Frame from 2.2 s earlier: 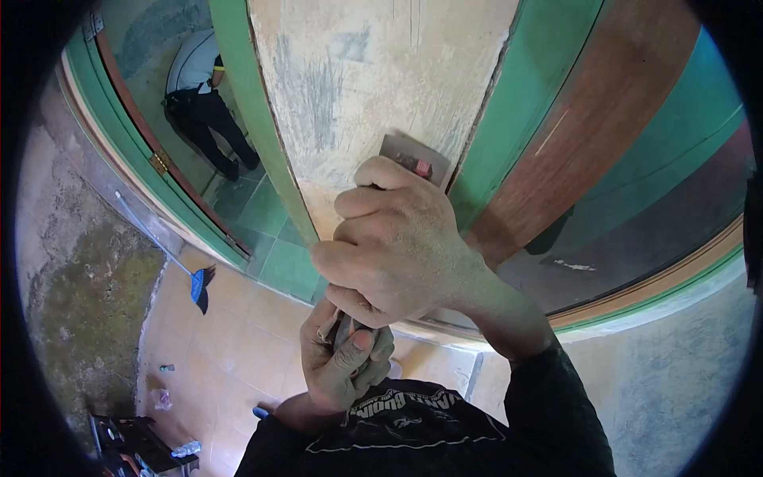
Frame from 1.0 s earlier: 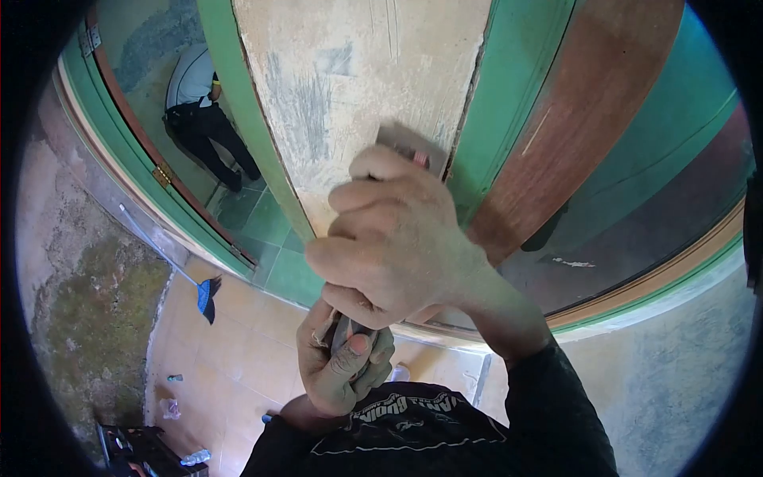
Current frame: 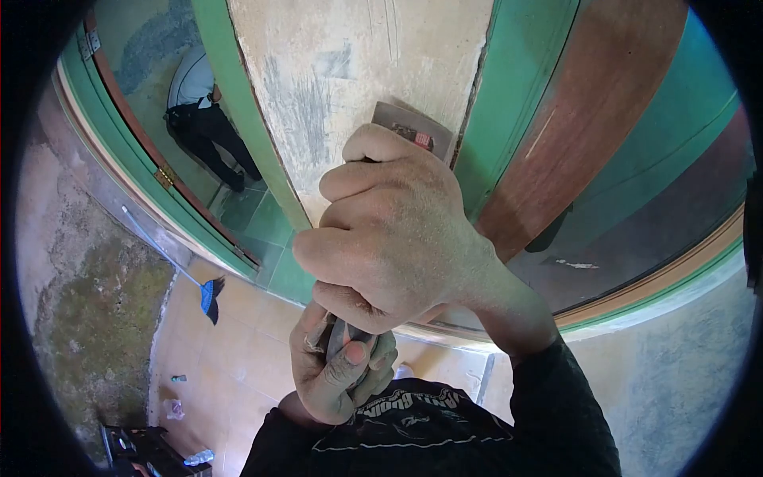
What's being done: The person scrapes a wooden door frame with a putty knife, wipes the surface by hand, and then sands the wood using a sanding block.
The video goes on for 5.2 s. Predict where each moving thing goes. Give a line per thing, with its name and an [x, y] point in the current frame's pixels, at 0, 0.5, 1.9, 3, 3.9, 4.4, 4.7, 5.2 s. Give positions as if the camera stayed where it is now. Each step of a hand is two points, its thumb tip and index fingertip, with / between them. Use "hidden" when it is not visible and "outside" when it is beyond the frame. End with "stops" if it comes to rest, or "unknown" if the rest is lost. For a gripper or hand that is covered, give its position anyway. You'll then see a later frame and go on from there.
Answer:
putty knife with grey and orange handle: [380, 238] [379, 238] [378, 235] [371, 236] [369, 230] [375, 236] [373, 243] [389, 332]
left hand: [354, 346]/[367, 293] [357, 343]/[369, 296] [354, 348]/[373, 298] [344, 353]/[363, 283] [341, 349]/[357, 292] [351, 340]/[358, 291] [359, 311]/[367, 295] [382, 356]/[380, 355]
right hand: [319, 270]/[347, 258] [323, 280]/[355, 264] [322, 270]/[348, 260] [326, 250]/[350, 249] [321, 242]/[352, 243] [310, 232]/[350, 232] [334, 251]/[357, 248] [374, 331]/[385, 332]

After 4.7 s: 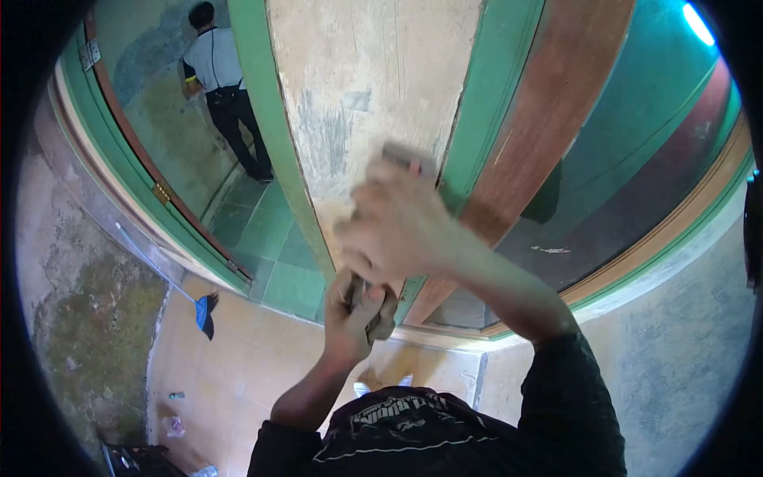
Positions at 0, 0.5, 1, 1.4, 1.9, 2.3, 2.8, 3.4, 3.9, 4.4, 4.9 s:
putty knife with grey and orange handle: [385, 234] [390, 323] [374, 279] [379, 255] [375, 248] [382, 242] [388, 230] [382, 232] [381, 232] stops
left hand: [378, 284]/[380, 276] [386, 343]/[385, 344] [363, 329]/[371, 310] [357, 312]/[363, 271] [371, 311]/[368, 277] [356, 302]/[363, 263] [363, 295]/[369, 261] [360, 297]/[369, 273] [360, 299]/[366, 262] [357, 302]/[362, 261] [348, 297]/[362, 256]
right hand: [355, 241]/[373, 238] [377, 324]/[387, 324] [350, 306]/[352, 291] [370, 306]/[372, 264] [359, 263]/[369, 258] [368, 260]/[378, 260] [377, 246]/[386, 246] [373, 254]/[381, 249] [374, 251]/[381, 246] [371, 257]/[376, 248] [367, 254]/[373, 248]

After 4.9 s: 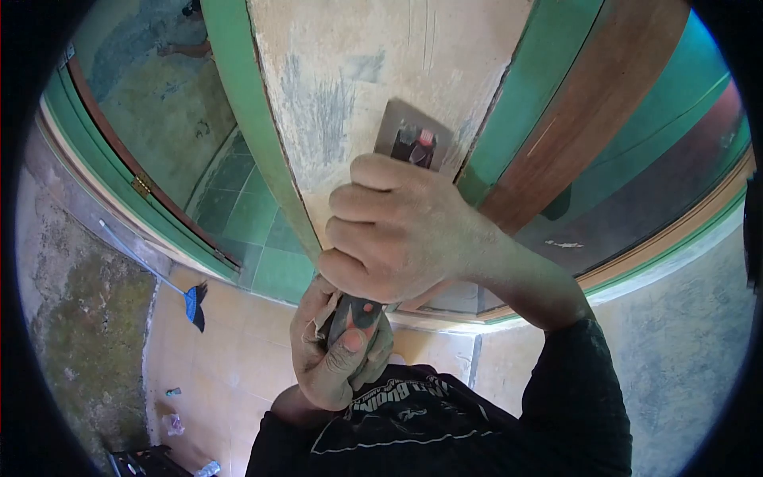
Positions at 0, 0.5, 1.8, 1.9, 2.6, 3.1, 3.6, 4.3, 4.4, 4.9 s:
putty knife with grey and orange handle: [385, 231] [384, 229] [388, 220] [388, 224] [388, 221] [391, 224] [395, 220] [394, 215] [395, 214] [392, 266]
left hand: [355, 333]/[364, 267] [358, 333]/[359, 264] [354, 329]/[358, 261] [362, 333]/[360, 262] [358, 335]/[356, 263] [376, 345]/[364, 270] [380, 343]/[363, 276] [372, 344]/[360, 248] [375, 347]/[362, 250] [392, 339]/[374, 297]
right hand: [369, 263]/[379, 258] [371, 260]/[378, 251] [367, 248]/[378, 245] [369, 250]/[382, 249] [360, 252]/[381, 247] [366, 256]/[379, 249] [368, 259]/[390, 251] [360, 243]/[383, 234] [358, 240]/[382, 234] [371, 285]/[384, 281]

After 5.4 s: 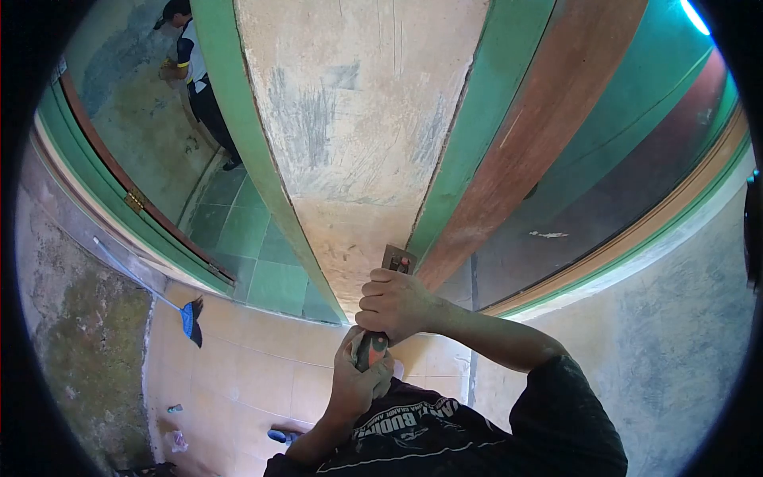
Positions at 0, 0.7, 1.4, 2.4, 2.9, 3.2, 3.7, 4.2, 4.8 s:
putty knife with grey and orange handle: [384, 308] [363, 271] [367, 261] [366, 257] [365, 258] [364, 261] [364, 253] [364, 252] [358, 256]
left hand: [394, 360]/[382, 336] [375, 337]/[351, 298] [372, 330]/[349, 286] [366, 324]/[345, 286] [364, 322]/[348, 290] [366, 320]/[353, 292] [362, 319]/[343, 289] [362, 319]/[345, 282] [354, 320]/[343, 290]
right hand: [376, 330]/[379, 321] [355, 284]/[363, 285] [357, 277]/[366, 276] [357, 273]/[361, 273] [355, 278]/[360, 275] [352, 275]/[358, 274] [353, 270]/[359, 269] [344, 274]/[356, 270] [345, 272]/[346, 270]

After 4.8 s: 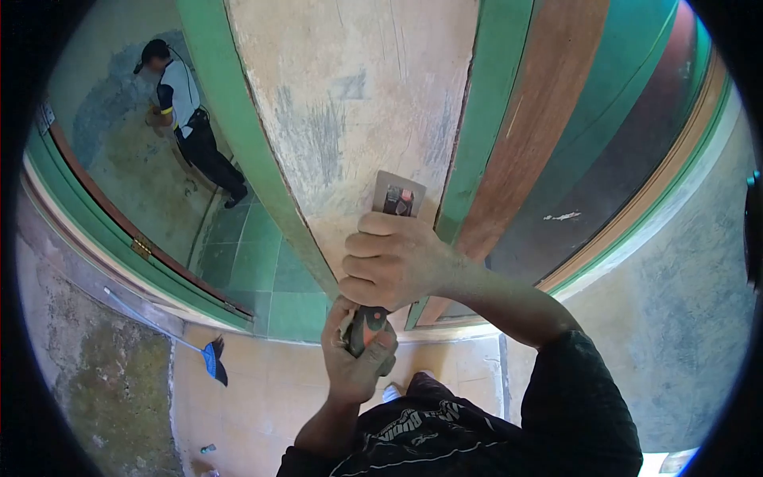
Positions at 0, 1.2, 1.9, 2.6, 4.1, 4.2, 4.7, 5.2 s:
putty knife with grey and orange handle: [383, 266] [377, 242] [380, 254] [372, 235] [374, 260] [376, 260] [397, 270] [408, 275]
left hand: [389, 329]/[372, 302] [380, 315]/[358, 266] [392, 323]/[359, 274] [380, 310]/[344, 257] [400, 336]/[370, 298] [401, 337]/[369, 297] [428, 328]/[389, 290] [434, 331]/[406, 305]
right hand: [371, 284]/[373, 282] [359, 269]/[364, 260] [368, 273]/[377, 268] [352, 268]/[366, 252] [360, 289]/[368, 277] [361, 289]/[370, 278] [381, 298]/[390, 287] [394, 303]/[404, 292]

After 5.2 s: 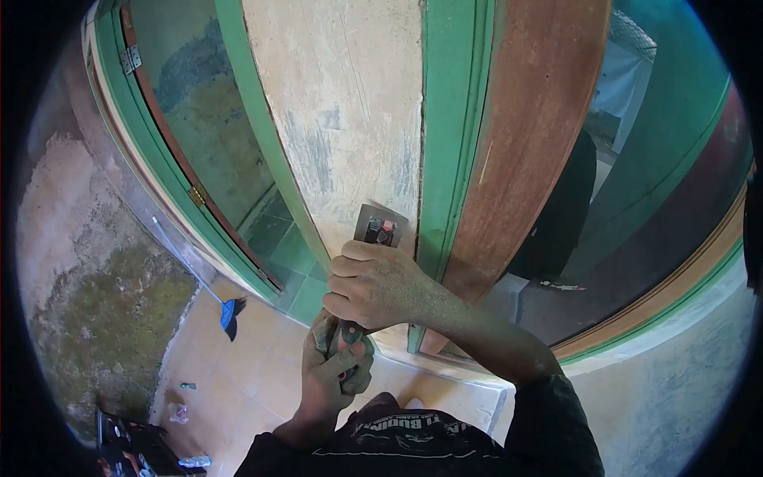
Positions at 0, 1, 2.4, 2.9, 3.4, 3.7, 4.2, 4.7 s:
putty knife with grey and orange handle: [364, 287] [365, 296] [351, 265] [339, 262] [336, 249] [338, 249] [350, 270] [335, 244]
left hand: [361, 341]/[352, 311] [351, 349]/[352, 327] [341, 322]/[343, 301] [325, 318]/[329, 299] [322, 318]/[325, 289] [325, 317]/[327, 287] [337, 323]/[337, 300] [318, 309]/[323, 281]
right hand: [347, 307]/[356, 301] [356, 323]/[360, 315] [336, 280]/[349, 278] [320, 283]/[332, 276] [317, 270]/[330, 267] [320, 273]/[332, 267] [330, 288]/[342, 282] [313, 272]/[324, 264]

